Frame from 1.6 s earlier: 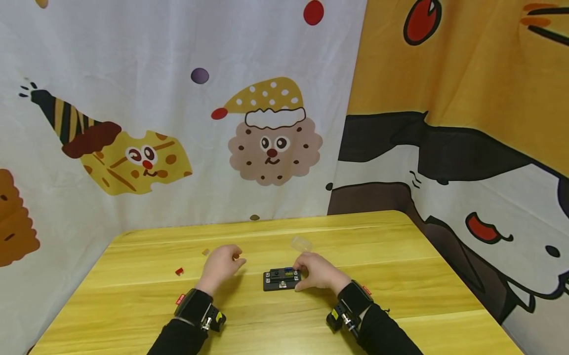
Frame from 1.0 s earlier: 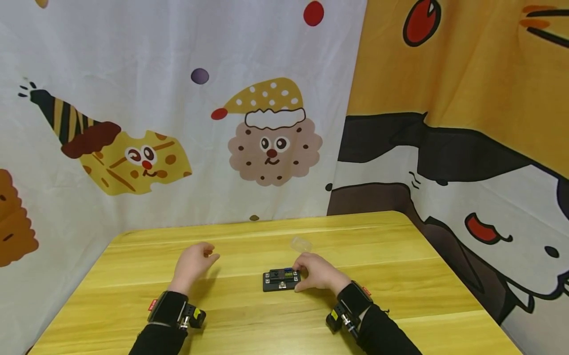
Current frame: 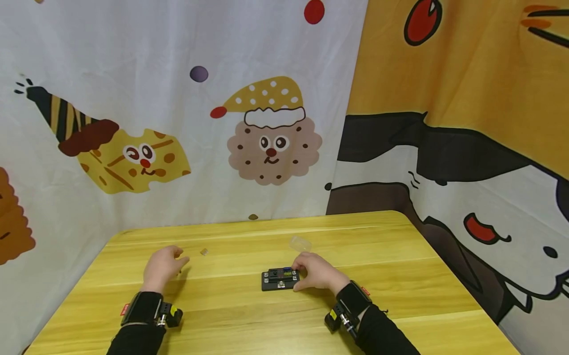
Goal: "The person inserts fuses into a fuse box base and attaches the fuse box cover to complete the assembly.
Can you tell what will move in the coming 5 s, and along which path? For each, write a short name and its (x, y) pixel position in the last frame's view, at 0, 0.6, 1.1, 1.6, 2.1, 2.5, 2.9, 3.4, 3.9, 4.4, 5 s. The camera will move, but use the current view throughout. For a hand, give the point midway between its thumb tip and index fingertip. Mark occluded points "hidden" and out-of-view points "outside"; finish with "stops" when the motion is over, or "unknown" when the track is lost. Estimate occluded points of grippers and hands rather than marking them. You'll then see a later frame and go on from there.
red blade fuse: hidden (178, 272) (177, 271) (177, 271) (178, 272) (178, 272) (179, 272) (183, 267) (198, 258) (216, 258) (238, 260)
left hand: (185, 258) (177, 269) (176, 272) (176, 273) (177, 272) (177, 275) (177, 273) (183, 270) (201, 262) (220, 262) (242, 265)

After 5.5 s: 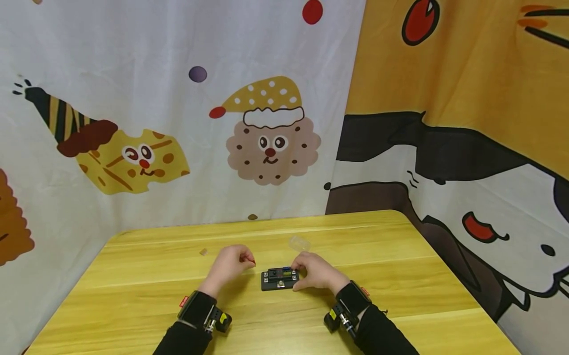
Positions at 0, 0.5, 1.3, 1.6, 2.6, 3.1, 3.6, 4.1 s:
red blade fuse: (251, 261) (263, 262) (272, 264) (273, 265) stops
left hand: (255, 265) (267, 265) (276, 268) stops

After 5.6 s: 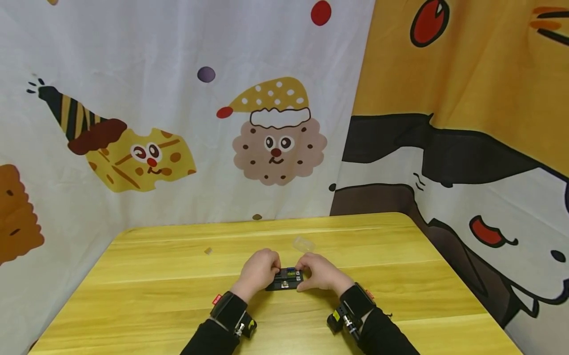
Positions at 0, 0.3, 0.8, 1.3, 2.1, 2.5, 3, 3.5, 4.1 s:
left hand: (281, 272) (278, 268) (261, 262) (243, 254) (224, 246) (217, 244) (211, 248) (209, 252) (209, 252)

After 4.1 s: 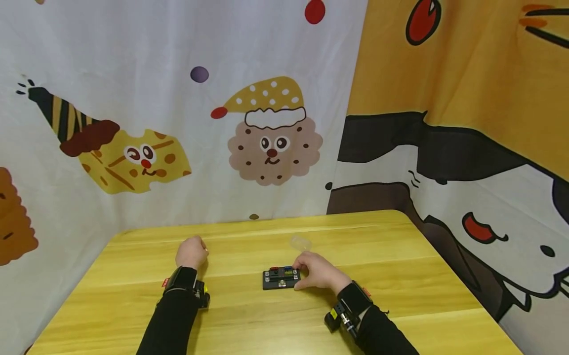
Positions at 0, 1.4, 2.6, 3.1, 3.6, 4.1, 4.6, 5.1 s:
amber blade fuse: (206, 249) (224, 246) (255, 262) (268, 271) (273, 273) stops
left hand: (205, 253) (223, 247) (258, 262) (269, 270) (276, 273) (277, 275) stops

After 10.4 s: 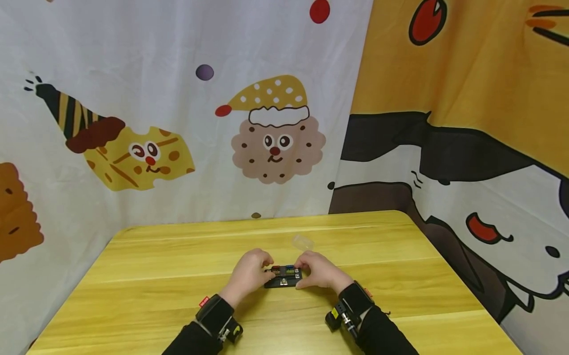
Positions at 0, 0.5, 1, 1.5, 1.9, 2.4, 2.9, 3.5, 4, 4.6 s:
left hand: (276, 272) (275, 279) stops

